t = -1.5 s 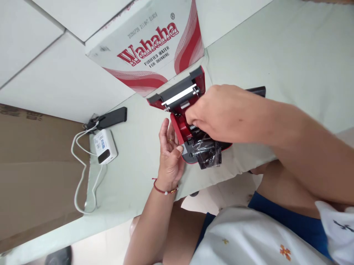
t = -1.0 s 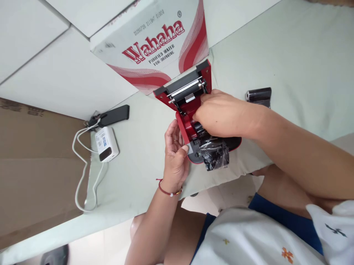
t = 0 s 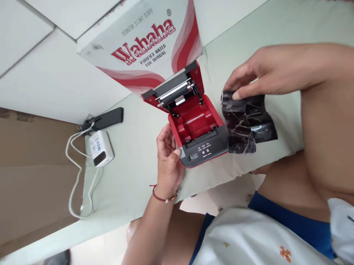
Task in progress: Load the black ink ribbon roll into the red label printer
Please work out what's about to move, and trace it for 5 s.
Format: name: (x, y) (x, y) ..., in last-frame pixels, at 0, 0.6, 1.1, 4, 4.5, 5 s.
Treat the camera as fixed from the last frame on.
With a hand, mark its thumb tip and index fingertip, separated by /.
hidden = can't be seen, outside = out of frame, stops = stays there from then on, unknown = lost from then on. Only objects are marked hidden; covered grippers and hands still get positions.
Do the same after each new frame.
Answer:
black ink ribbon roll with crumpled tail: (237, 98) (232, 116) stops
black ink ribbon roll with smoother tail: (256, 107) (251, 100) (211, 124) (200, 143) (200, 143) (197, 132)
left hand: (182, 147)/(169, 126) (181, 147)/(170, 126) (181, 147)/(170, 126) (178, 149)/(170, 130) (181, 149)/(154, 118) (183, 148)/(167, 120)
right hand: (235, 96)/(225, 92) (252, 103)/(241, 96) (209, 124)/(198, 121) (204, 115)/(217, 130) unknown

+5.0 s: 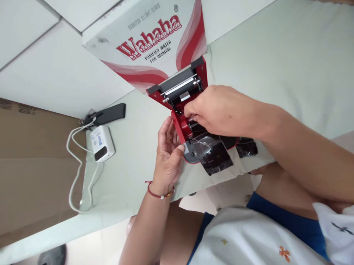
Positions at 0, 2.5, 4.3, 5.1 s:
black ink ribbon roll with crumpled tail: (241, 138) hidden (203, 142) (203, 142)
black ink ribbon roll with smoother tail: (201, 129) (250, 105) stops
left hand: (186, 144)/(171, 117) (182, 145)/(176, 128) (202, 174)/(202, 159) (175, 147)/(176, 131)

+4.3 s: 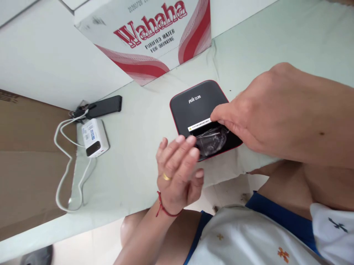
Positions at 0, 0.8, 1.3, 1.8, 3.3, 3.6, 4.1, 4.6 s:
black ink ribbon roll with crumpled tail: (209, 138) (209, 138) (209, 138) (209, 138) hidden (244, 105) (250, 141) (250, 141)
left hand: (205, 173)/(209, 156) (177, 143)/(179, 125) (189, 145)/(169, 112) (192, 143)/(172, 111) (189, 142)/(178, 121) stops

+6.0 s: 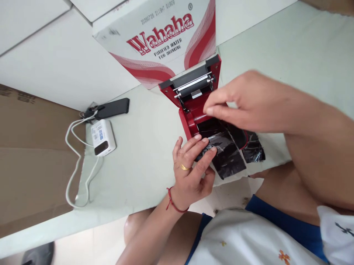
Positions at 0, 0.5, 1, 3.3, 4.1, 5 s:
black ink ribbon roll with smoother tail: (210, 127) (210, 127) (210, 127) (210, 127) (209, 125) (245, 111)
left hand: (203, 165)/(218, 151) (207, 165)/(220, 154) (202, 165)/(198, 149) (178, 157)/(195, 150) (185, 160)/(198, 146) (187, 160)/(194, 143)
right hand: (210, 108)/(213, 121) (217, 73)/(204, 72) unknown

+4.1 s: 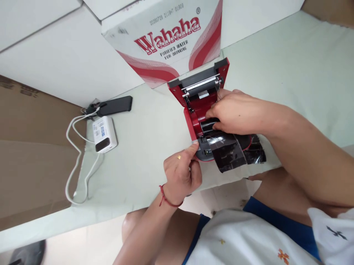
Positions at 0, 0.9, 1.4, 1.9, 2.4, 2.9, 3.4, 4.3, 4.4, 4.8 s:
black ink ribbon roll with crumpled tail: (252, 147) (252, 147) (252, 147) (264, 126) (214, 122) (217, 139) stops
black ink ribbon roll with smoother tail: (212, 125) (248, 113) (269, 106) (283, 140) (283, 140) (283, 140) (283, 140) (283, 140) (283, 140) hidden
left hand: (188, 159)/(202, 145) (189, 158)/(198, 142) (190, 156)/(194, 143) (190, 158)/(197, 144) (210, 166)/(218, 148) (209, 162)/(220, 152) (208, 164)/(220, 153) (188, 143)/(193, 127) (192, 145)/(184, 125) (194, 145)/(183, 115)

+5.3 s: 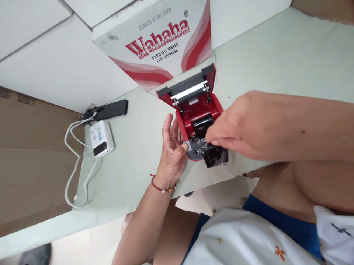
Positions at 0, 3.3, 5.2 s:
black ink ribbon roll with smoother tail: hidden (205, 129) (208, 137)
left hand: (190, 144)/(172, 114) (185, 142)/(181, 125) (185, 145)/(179, 125)
right hand: (213, 136)/(224, 142) (208, 124)/(206, 129) (211, 116)/(226, 126)

